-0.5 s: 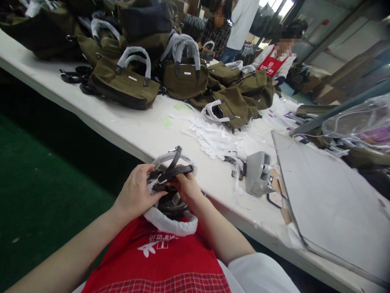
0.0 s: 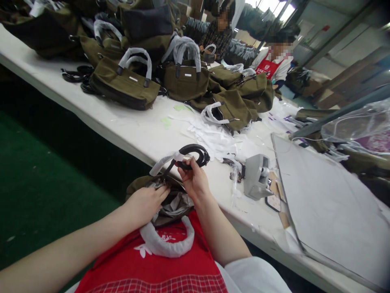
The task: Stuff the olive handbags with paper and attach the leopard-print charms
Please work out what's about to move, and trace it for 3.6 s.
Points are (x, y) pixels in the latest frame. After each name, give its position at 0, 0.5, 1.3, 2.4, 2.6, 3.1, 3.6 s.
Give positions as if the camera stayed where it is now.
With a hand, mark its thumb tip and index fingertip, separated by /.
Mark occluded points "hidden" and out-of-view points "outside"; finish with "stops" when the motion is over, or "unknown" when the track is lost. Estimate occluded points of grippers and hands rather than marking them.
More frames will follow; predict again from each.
coiled black shoulder strap: (192, 156) (198, 159) (201, 159) (166, 193) (158, 183) (162, 197) hidden
crumpled white stuffing paper: (174, 205) (166, 193) (170, 195) (145, 180) (143, 183) (151, 184) (150, 185)
left hand: (161, 203)/(171, 190) (154, 189)/(142, 193) (154, 188)/(158, 191) (137, 178)/(142, 179) (139, 180)/(148, 177) (141, 181)/(150, 175) (144, 181)/(150, 173)
right hand: (192, 157)/(189, 164) (196, 162)/(193, 167) (201, 161)/(198, 167) (177, 191)/(173, 189) (165, 184)/(164, 184) (164, 205)/(160, 198) (160, 204)/(160, 203)

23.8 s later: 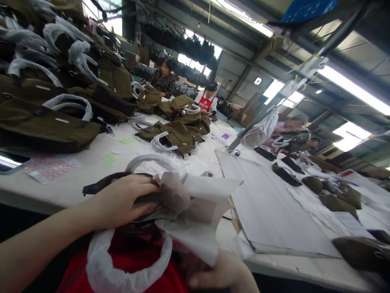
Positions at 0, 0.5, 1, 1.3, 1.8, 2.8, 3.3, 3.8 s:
olive handbag with white-wrapped handles: (128, 213) (138, 209) (138, 209) (135, 211) (132, 208) (136, 209) (136, 211) (140, 206)
crumpled white stuffing paper: (192, 208) (145, 205) (153, 191) (160, 200) (162, 196) (150, 195) (133, 190) (135, 183)

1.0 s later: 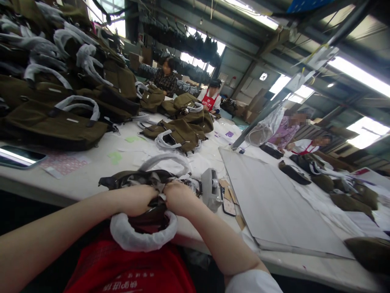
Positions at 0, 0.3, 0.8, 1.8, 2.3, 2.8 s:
crumpled white stuffing paper: (157, 186) (164, 193) (166, 190) (154, 189) (138, 185) (140, 178)
left hand: (155, 204)/(155, 207) (160, 199)/(167, 181) (158, 199)/(166, 185) (161, 201)/(177, 189) (169, 212)/(173, 208) (164, 204)/(169, 199)
right hand: (167, 197)/(164, 195) (162, 200)/(160, 186) (176, 197)/(175, 189) (183, 191)/(182, 190) (177, 191)/(177, 198) (170, 189)/(166, 185)

